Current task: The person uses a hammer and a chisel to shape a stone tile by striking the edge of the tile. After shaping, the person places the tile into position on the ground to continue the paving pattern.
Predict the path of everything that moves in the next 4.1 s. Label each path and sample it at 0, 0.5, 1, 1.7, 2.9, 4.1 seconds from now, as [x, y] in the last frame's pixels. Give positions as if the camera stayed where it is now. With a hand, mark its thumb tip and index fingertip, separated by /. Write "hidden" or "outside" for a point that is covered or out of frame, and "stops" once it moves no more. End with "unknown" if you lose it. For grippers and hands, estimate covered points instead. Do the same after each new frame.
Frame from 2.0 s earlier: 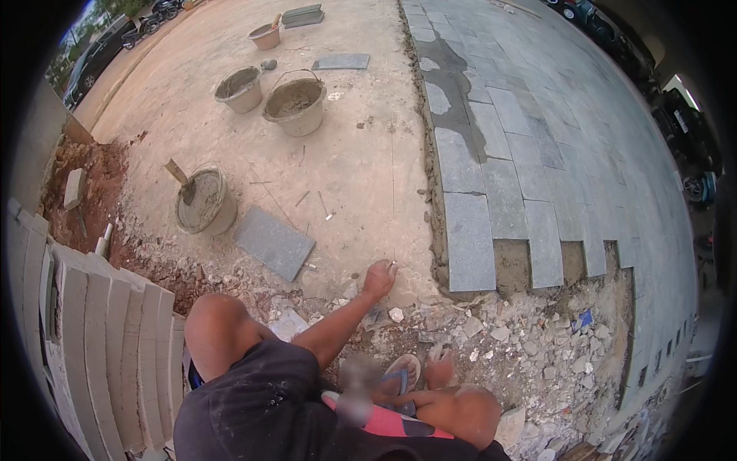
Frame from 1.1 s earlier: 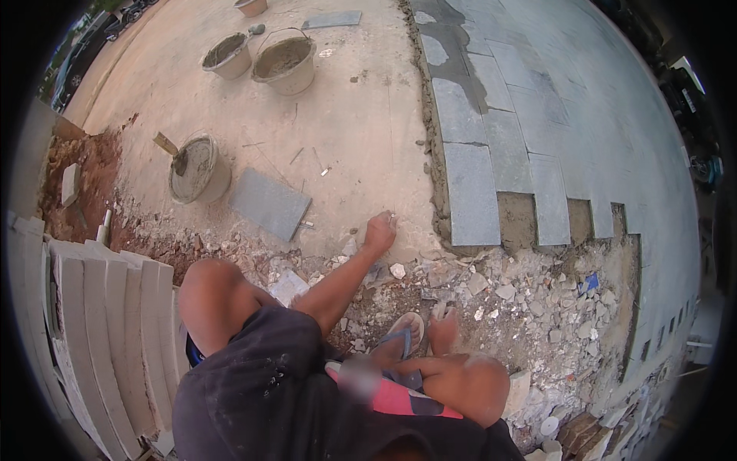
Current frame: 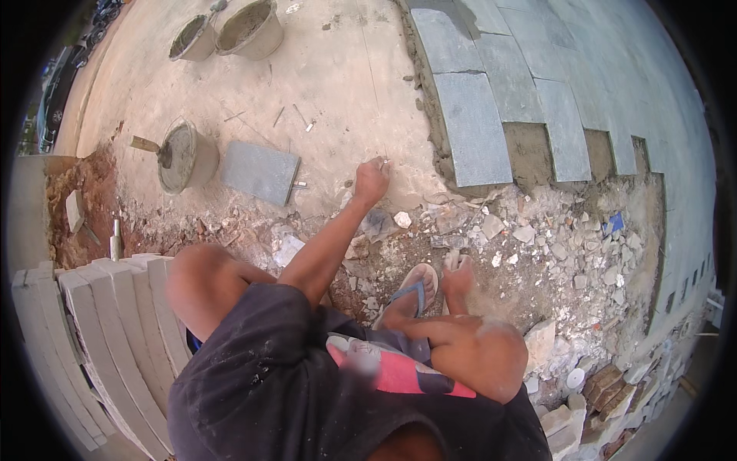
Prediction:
wooden-handled hammer: [454, 259] [454, 259] [454, 259] [454, 259] [450, 268] [408, 185]
small nail-like metal chisel: [383, 165] [393, 161] [383, 172] [385, 176] stops
left hand: [387, 156]/[383, 160] [401, 161]/[394, 165] [388, 176]/[387, 171] [391, 178]/[390, 173] [391, 182]/[391, 176] [396, 181]/[395, 174]
right hand: [447, 255]/[458, 259] [453, 261]/[455, 257] [450, 257]/[461, 259] [452, 258]/[460, 257] [444, 263]/[444, 267] [408, 201]/[426, 188]

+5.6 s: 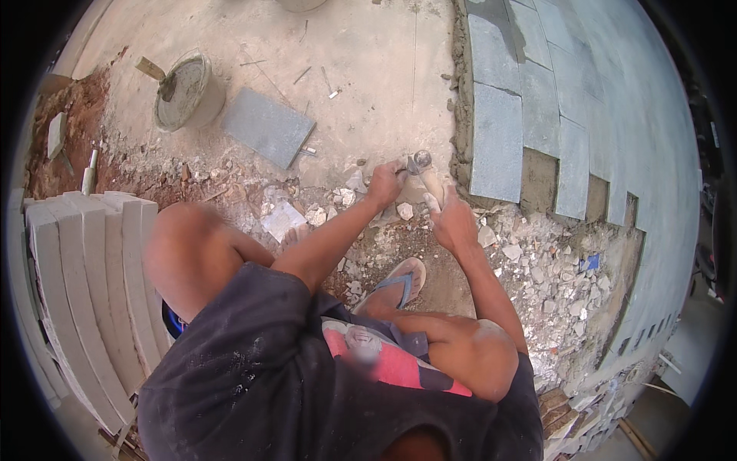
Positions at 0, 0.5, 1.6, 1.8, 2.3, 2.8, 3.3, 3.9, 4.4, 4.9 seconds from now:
wooden-handled hammer: [432, 184] [429, 187] [431, 184] [447, 172] [444, 174] [432, 180] [451, 199] [434, 239] [438, 241] [439, 246]
right hand: [429, 201]/[447, 194] [432, 201]/[447, 187] [432, 202]/[449, 189] [437, 191]/[451, 182] [433, 193]/[449, 184] [429, 200]/[445, 187] [442, 211]/[451, 205] [427, 245]/[433, 250] [427, 245]/[434, 249] [425, 256]/[436, 257]

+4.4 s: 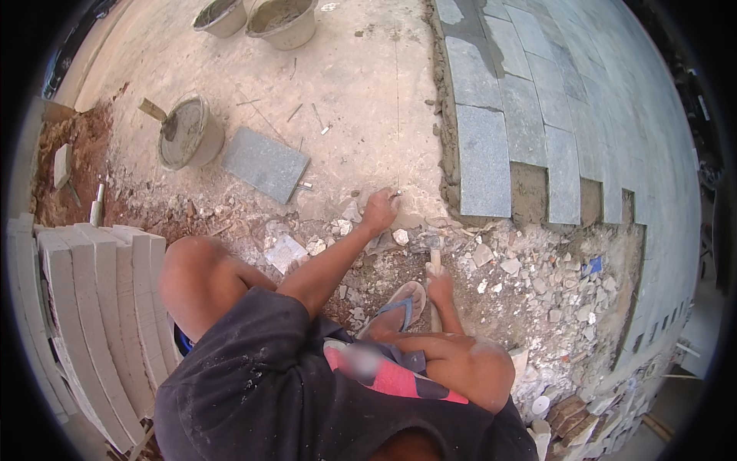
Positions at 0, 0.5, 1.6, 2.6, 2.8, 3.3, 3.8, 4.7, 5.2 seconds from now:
wooden-handled hammer: [435, 262] [438, 266] [437, 283] [437, 283] [437, 283] [437, 283] [437, 283] [437, 271] [439, 265]
right hand: [427, 267]/[435, 270] [427, 277]/[438, 278] [411, 209]/[411, 203] [404, 185]/[407, 182] [404, 190]/[407, 187] [402, 202]/[406, 199] [405, 210]/[410, 195] [430, 283]/[435, 286] [434, 280]/[439, 275]

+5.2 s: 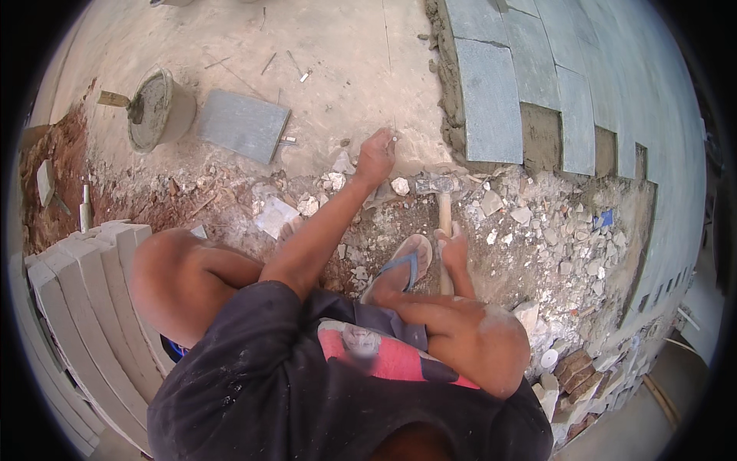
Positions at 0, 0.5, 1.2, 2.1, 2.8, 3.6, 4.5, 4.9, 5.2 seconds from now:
wooden-handled hammer: [444, 216] [450, 202] [427, 177] [423, 167] [426, 180] [421, 162] [404, 162] [391, 169] [391, 170]
right hand: [439, 232]/[445, 226] [442, 221]/[452, 211] [433, 201]/[445, 181] [433, 194]/[447, 176] [435, 193]/[451, 176] [436, 189]/[451, 164] [438, 182]/[449, 164] [437, 182]/[446, 164] [436, 188]/[446, 163]

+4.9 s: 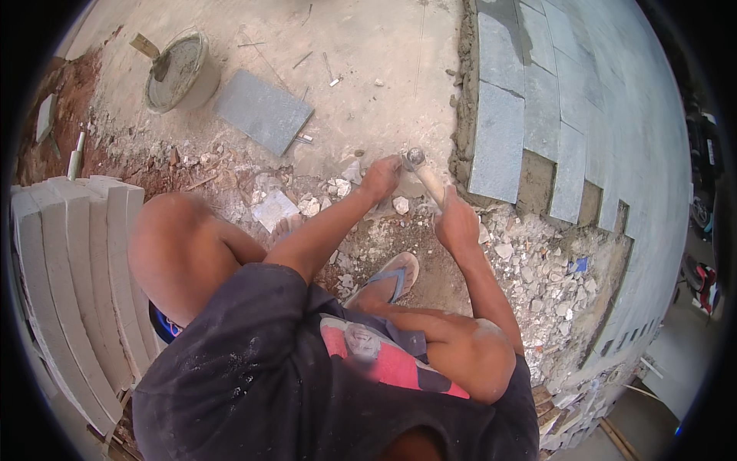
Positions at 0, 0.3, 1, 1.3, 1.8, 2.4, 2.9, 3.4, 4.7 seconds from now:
wooden-handled hammer: [428, 180] [428, 178] [423, 170] [426, 180] [444, 233] [464, 267] stops
right hand: [440, 203]/[451, 189] [438, 208]/[451, 187] [442, 202]/[453, 185] [440, 212]/[451, 196] [427, 250]/[433, 245] [429, 251]/[440, 247] [432, 211]/[433, 208] [406, 162]/[400, 158] [402, 162]/[397, 160]

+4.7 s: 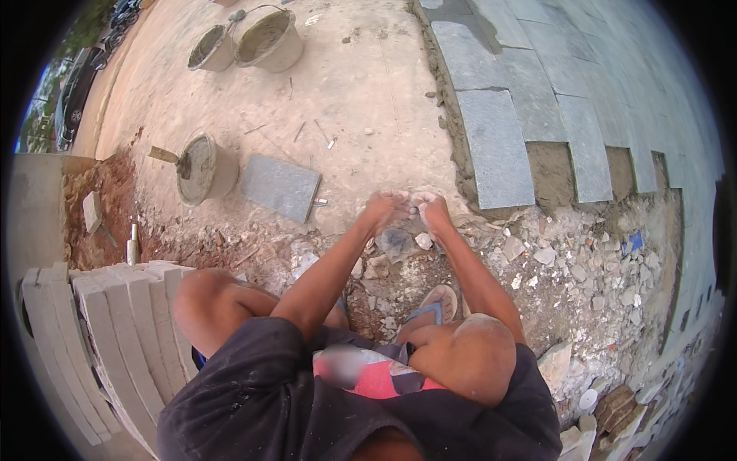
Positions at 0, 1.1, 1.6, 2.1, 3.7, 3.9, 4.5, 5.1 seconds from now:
left hand: [405, 195]/[407, 197] [402, 195]/[406, 198] [401, 193]/[405, 198] [401, 195]/[406, 198] [401, 175]/[401, 180] [413, 186]/[409, 191] [414, 190]/[408, 197] [336, 148]/[325, 142]
right hand: [415, 201]/[409, 200] [415, 201]/[409, 199] [415, 198]/[409, 198] [411, 198]/[408, 199] [431, 280]/[432, 275] stops

